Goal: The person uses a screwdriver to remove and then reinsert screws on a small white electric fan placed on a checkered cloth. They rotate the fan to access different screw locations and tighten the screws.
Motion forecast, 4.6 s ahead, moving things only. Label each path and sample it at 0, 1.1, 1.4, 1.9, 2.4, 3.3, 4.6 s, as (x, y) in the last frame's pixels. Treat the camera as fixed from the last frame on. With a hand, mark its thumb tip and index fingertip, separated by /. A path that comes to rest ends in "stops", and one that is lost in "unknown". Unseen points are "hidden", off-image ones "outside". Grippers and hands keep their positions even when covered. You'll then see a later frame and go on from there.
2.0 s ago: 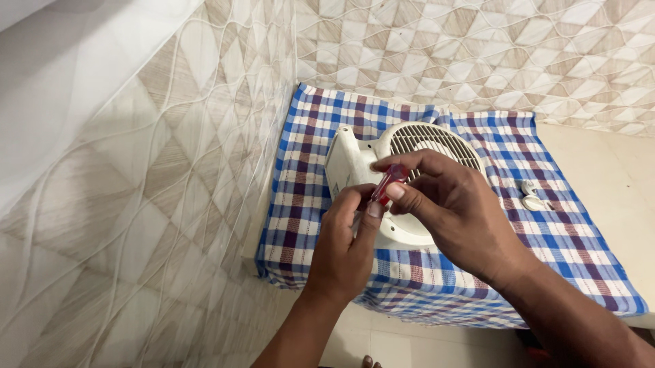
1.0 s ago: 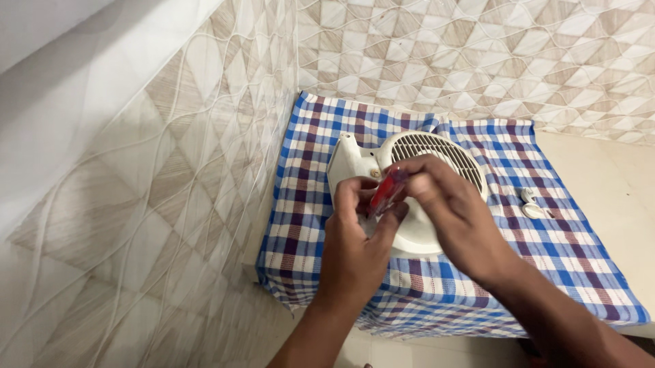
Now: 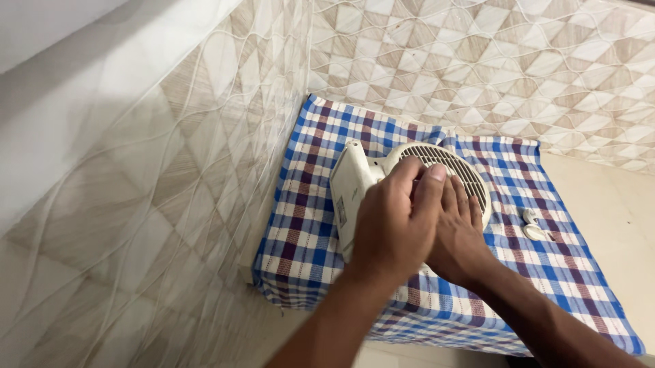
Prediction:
red-handled screwdriver: (417, 186) (424, 205) (422, 200) (427, 201) (432, 202) (428, 204) (415, 193)
left hand: (439, 167)/(430, 187) (444, 183)/(438, 195) (440, 173)/(441, 204) (443, 198)/(442, 191) (464, 180)/(453, 208) (450, 178)/(449, 212) (438, 178)/(436, 199)
right hand: (404, 226)/(427, 174) (408, 228)/(420, 177) (407, 236)/(421, 177) (405, 234)/(419, 171) (411, 233)/(419, 177) (409, 232)/(418, 172) (408, 234)/(413, 186)

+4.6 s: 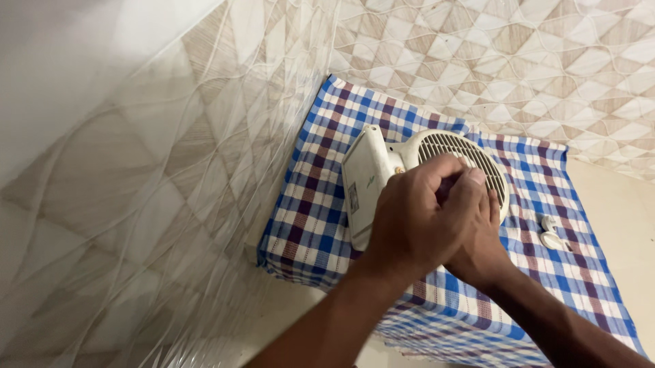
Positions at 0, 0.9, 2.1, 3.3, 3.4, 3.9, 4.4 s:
red-handled screwdriver: (445, 190) (438, 186) (430, 183) (435, 188) (434, 189) (426, 191) (420, 193)
left hand: (475, 176)/(466, 199) (473, 185)/(471, 206) (454, 166)/(450, 192) (457, 171)/(452, 176) (451, 169)/(452, 185) (467, 174)/(461, 207) (454, 175)/(440, 178)
right hand: (423, 233)/(434, 185) (421, 226)/(445, 171) (417, 216)/(446, 166) (418, 215)/(444, 162) (418, 216)/(440, 164) (414, 221)/(446, 169) (414, 214)/(440, 165)

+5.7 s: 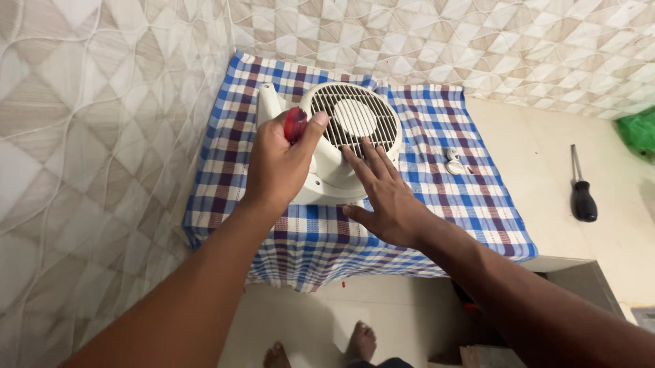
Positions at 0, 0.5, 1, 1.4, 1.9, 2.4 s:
red-handled screwdriver: (296, 128) (327, 26) (442, 118) (473, 156) (457, 163) (472, 162)
left hand: (323, 113)/(312, 142) outside/(347, 39) (475, 90)/(459, 111) (434, 127)/(419, 107) (403, 159)/(387, 114) (395, 160)/(390, 125)
right hand: (343, 210)/(346, 144) (369, 195)/(366, 154) (448, 160)/(441, 163) (473, 173)/(470, 177) (459, 178)/(464, 179) (472, 179)/(471, 184)

